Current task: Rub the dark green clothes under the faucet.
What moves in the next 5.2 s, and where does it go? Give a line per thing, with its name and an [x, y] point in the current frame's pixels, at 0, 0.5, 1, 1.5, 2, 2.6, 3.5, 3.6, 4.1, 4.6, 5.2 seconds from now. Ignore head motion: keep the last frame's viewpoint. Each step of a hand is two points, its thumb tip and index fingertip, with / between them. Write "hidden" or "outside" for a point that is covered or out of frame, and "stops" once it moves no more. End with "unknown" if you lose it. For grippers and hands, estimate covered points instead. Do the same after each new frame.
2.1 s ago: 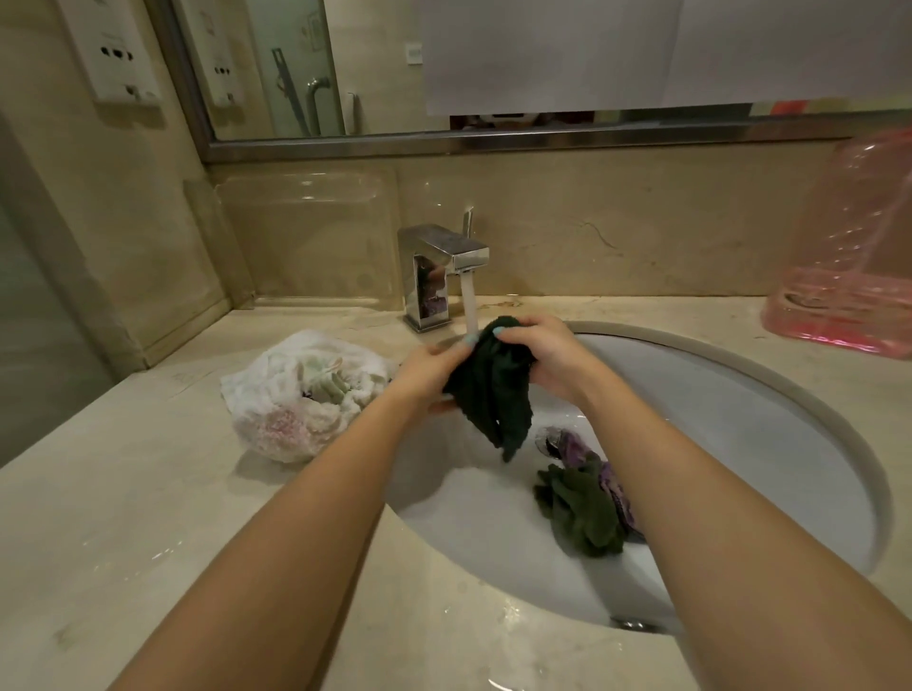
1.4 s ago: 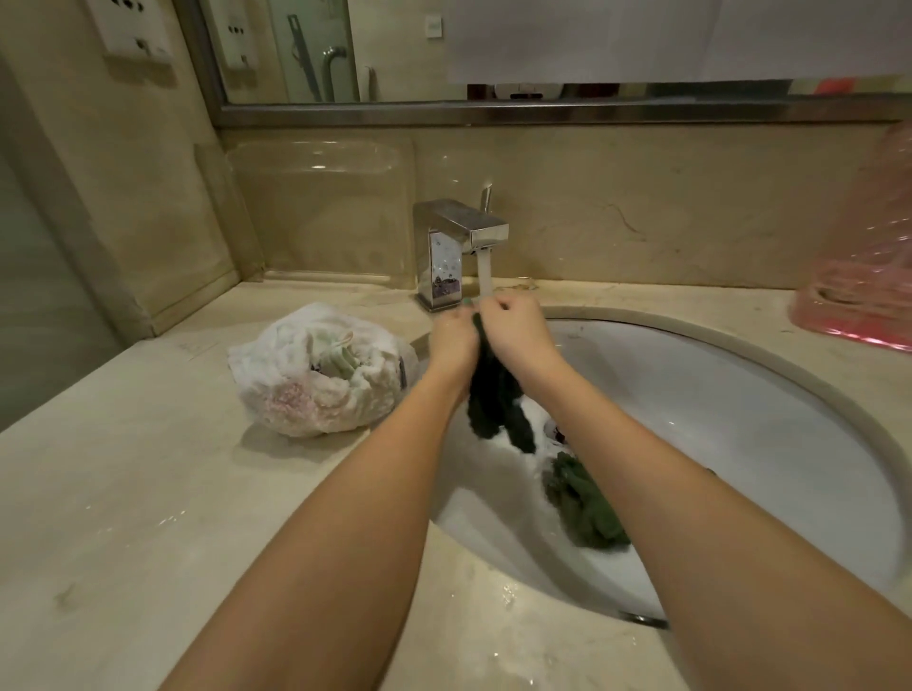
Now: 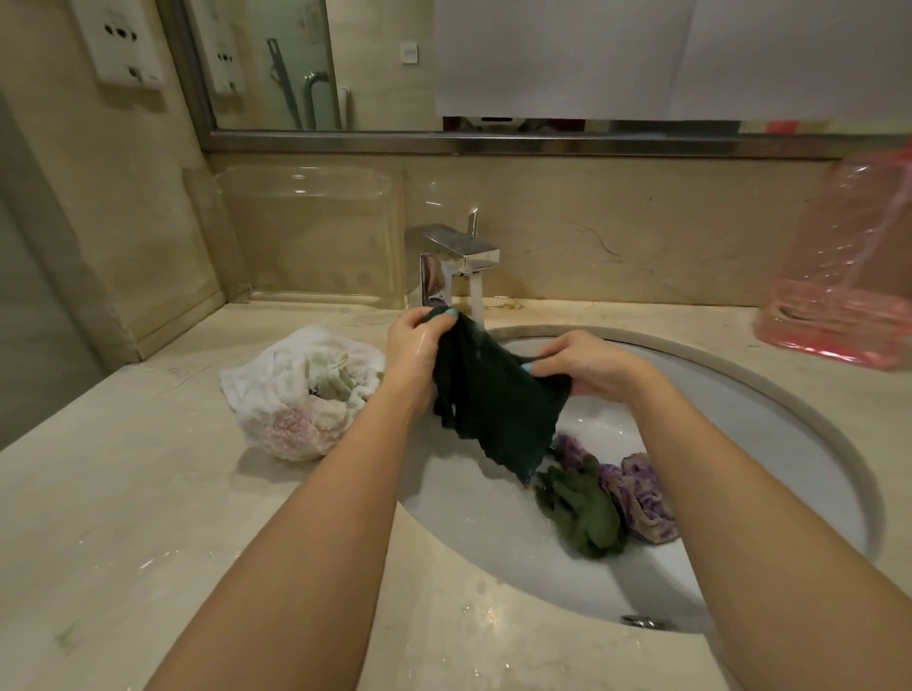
dark green garment: [494, 395] [504, 408] [491, 353] [514, 381] [515, 366] [484, 346] [477, 371] [505, 386] [512, 383] [488, 354] [470, 333]
left hand: [453, 312]/[453, 309] [510, 341]/[509, 359] [444, 311]/[459, 311] [498, 314]/[511, 338] [501, 312]/[521, 329] [465, 304]/[466, 308] [443, 308]/[455, 315] [481, 309]/[490, 320] [504, 323]/[520, 336] [464, 290]/[481, 298] [450, 313]/[455, 325]
right hand: [520, 368]/[516, 374] [492, 313]/[482, 323] [515, 333]/[489, 355] [498, 319]/[486, 328] [514, 313]/[500, 329] [497, 335]/[490, 346] [466, 315]/[460, 330] [488, 316]/[481, 327] [509, 316]/[491, 331] [501, 320]/[486, 348] [503, 296]/[492, 304]

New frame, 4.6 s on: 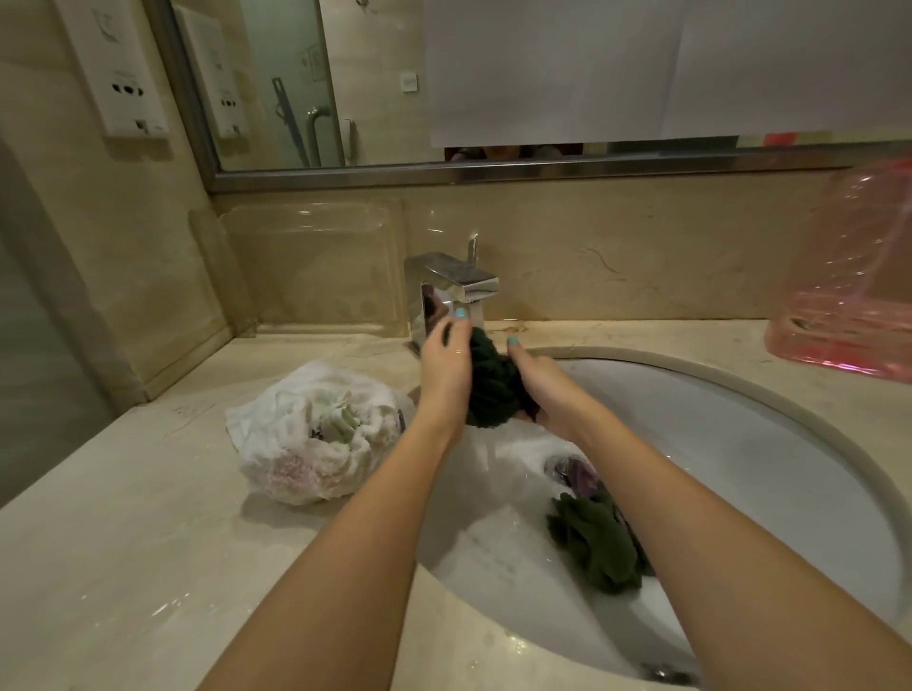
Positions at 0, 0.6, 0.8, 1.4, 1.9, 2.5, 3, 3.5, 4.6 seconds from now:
dark green garment: [492, 382] [472, 361] [496, 367] [521, 390] [528, 379] [491, 385] [491, 389] [478, 401] [498, 383]
left hand: [465, 320]/[482, 327] [452, 342]/[458, 354] [441, 326]/[458, 329] [493, 332]/[516, 350] [502, 316]/[520, 344] [471, 336]/[475, 336] [444, 335]/[456, 341] [452, 344]/[478, 360] [478, 336]/[471, 337]
right hand: [504, 347]/[490, 375] [505, 323]/[493, 331] [566, 315]/[545, 328] [505, 333]/[490, 350] [523, 340]/[503, 361] [491, 359]/[486, 365] [476, 343]/[463, 355] [470, 345]/[467, 371] [497, 354]/[473, 362]

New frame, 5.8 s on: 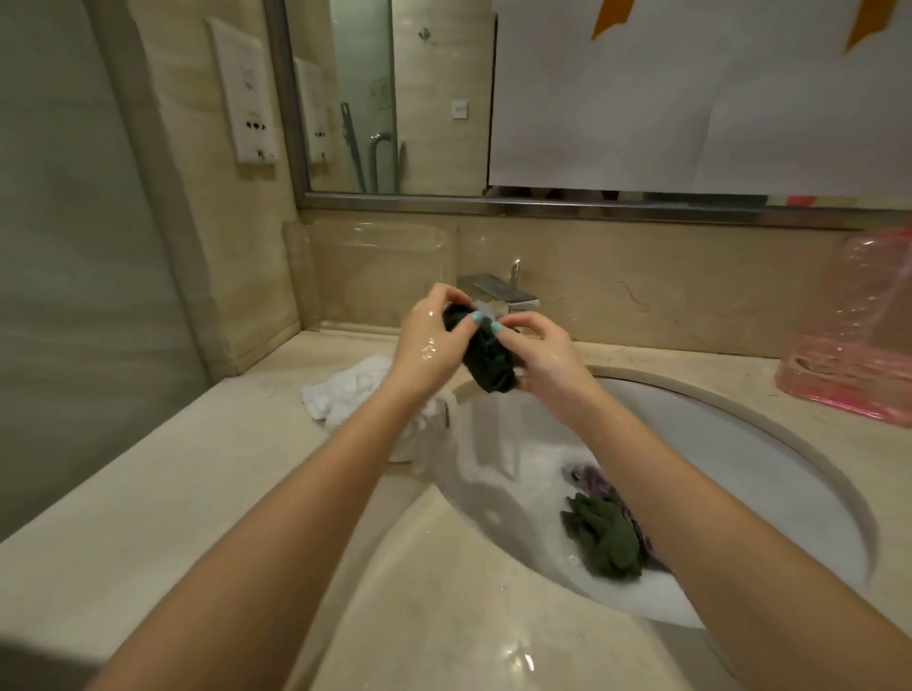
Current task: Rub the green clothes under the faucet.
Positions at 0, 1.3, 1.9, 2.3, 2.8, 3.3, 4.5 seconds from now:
dark green garment: [486, 352] [372, 370] stops
olive green garment: [604, 534] [609, 522] [578, 435] [548, 449] [517, 384] [540, 437] [522, 411]
left hand: [475, 315]/[471, 307] [579, 495]/[578, 492] [556, 394]/[556, 404] [499, 351]/[509, 351] [483, 352]/[491, 354] [535, 361]/[555, 383] [497, 348]/[489, 344]
right hand: [493, 330]/[493, 328] [618, 473]/[617, 475] [632, 378]/[634, 385] [556, 427]/[560, 432] [539, 349]/[527, 352] [547, 363]/[526, 377] [543, 407]/[545, 406]

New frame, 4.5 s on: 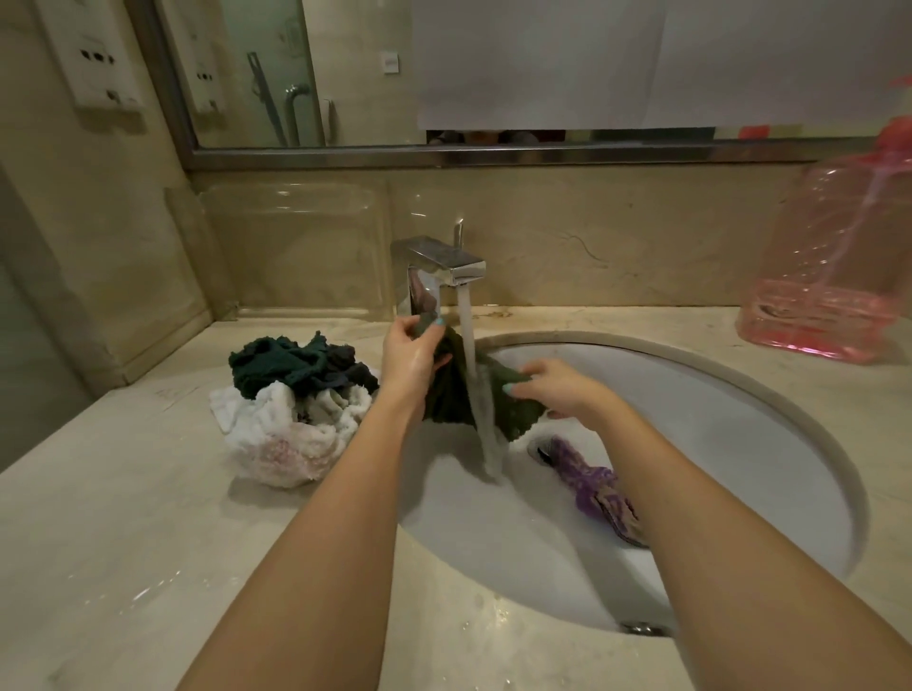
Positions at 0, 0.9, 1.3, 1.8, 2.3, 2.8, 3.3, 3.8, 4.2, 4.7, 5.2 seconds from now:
olive green garment: [477, 392] [495, 401] [482, 382] [479, 391] [480, 372] [472, 360] [480, 358] [520, 397] [506, 380] [478, 368] [499, 378]
left hand: [443, 322]/[434, 318] [462, 352]/[466, 350] [450, 318]/[443, 320] [453, 335]/[476, 345] [466, 328]/[435, 310] [416, 315]/[418, 307] [461, 320]/[457, 318] [512, 324]/[529, 350] [503, 324]/[515, 343] [444, 328]/[461, 333] [477, 321]/[498, 343]
right hand: [501, 384]/[504, 382] [507, 389]/[516, 389] [490, 323]/[473, 333] [462, 330]/[449, 351] [474, 346]/[483, 364] [511, 353]/[508, 361] [508, 319]/[490, 329] [506, 323]/[494, 338] [517, 324]/[501, 340] [492, 324]/[484, 324] [486, 322]/[473, 340]

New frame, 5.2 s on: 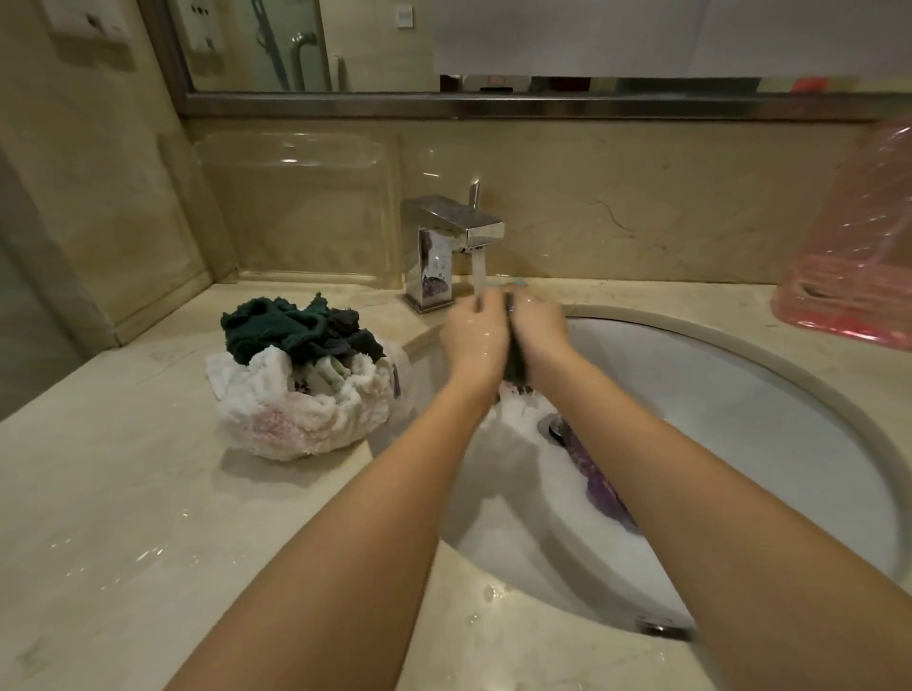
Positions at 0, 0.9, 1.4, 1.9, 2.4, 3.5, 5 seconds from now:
olive green garment: [513, 352] [472, 373] [485, 333] [489, 328] [530, 364] [502, 342] [518, 382]
left hand: [492, 290]/[513, 314] [454, 303]/[473, 320] [419, 276]/[441, 285] [469, 289]/[449, 283] [531, 287]/[545, 310] [482, 308]/[479, 313] [508, 294]/[526, 319]
right hand: [501, 291]/[486, 311] [462, 297]/[457, 337] [536, 296]/[521, 300] [519, 286]/[515, 285] [532, 288]/[510, 304] [543, 285]/[543, 270] [526, 293]/[503, 316]

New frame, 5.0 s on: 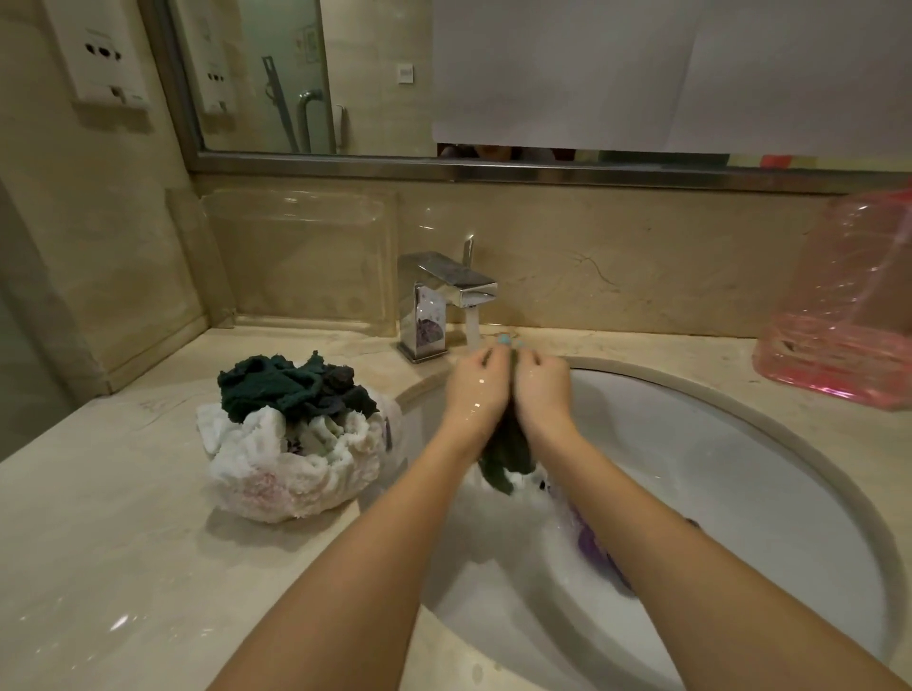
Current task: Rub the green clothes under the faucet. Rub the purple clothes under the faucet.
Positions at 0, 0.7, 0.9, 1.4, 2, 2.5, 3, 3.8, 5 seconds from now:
olive green garment: [509, 432] [483, 436] [482, 407] [473, 383] [494, 393] [494, 442] [325, 530] [259, 545] [259, 545]
purple patterned garment: [601, 549] [601, 549] [601, 549] [601, 549] [601, 549] [601, 549] [601, 549] [643, 561] [488, 433]
left hand: [499, 350]/[517, 374] [469, 341]/[492, 361] [457, 335]/[473, 344] [462, 351]/[474, 369] [479, 334]/[475, 342] [480, 382]/[499, 393] [278, 516]/[274, 510] [603, 545]/[585, 509] [496, 354]/[480, 363]
right hand: [516, 349]/[494, 370] [488, 334]/[477, 371] [505, 366]/[496, 380] [493, 348]/[479, 337] [481, 347]/[462, 363] [496, 375]/[473, 397] [296, 555]/[289, 529] [649, 563]/[641, 542] [501, 385]/[500, 403]

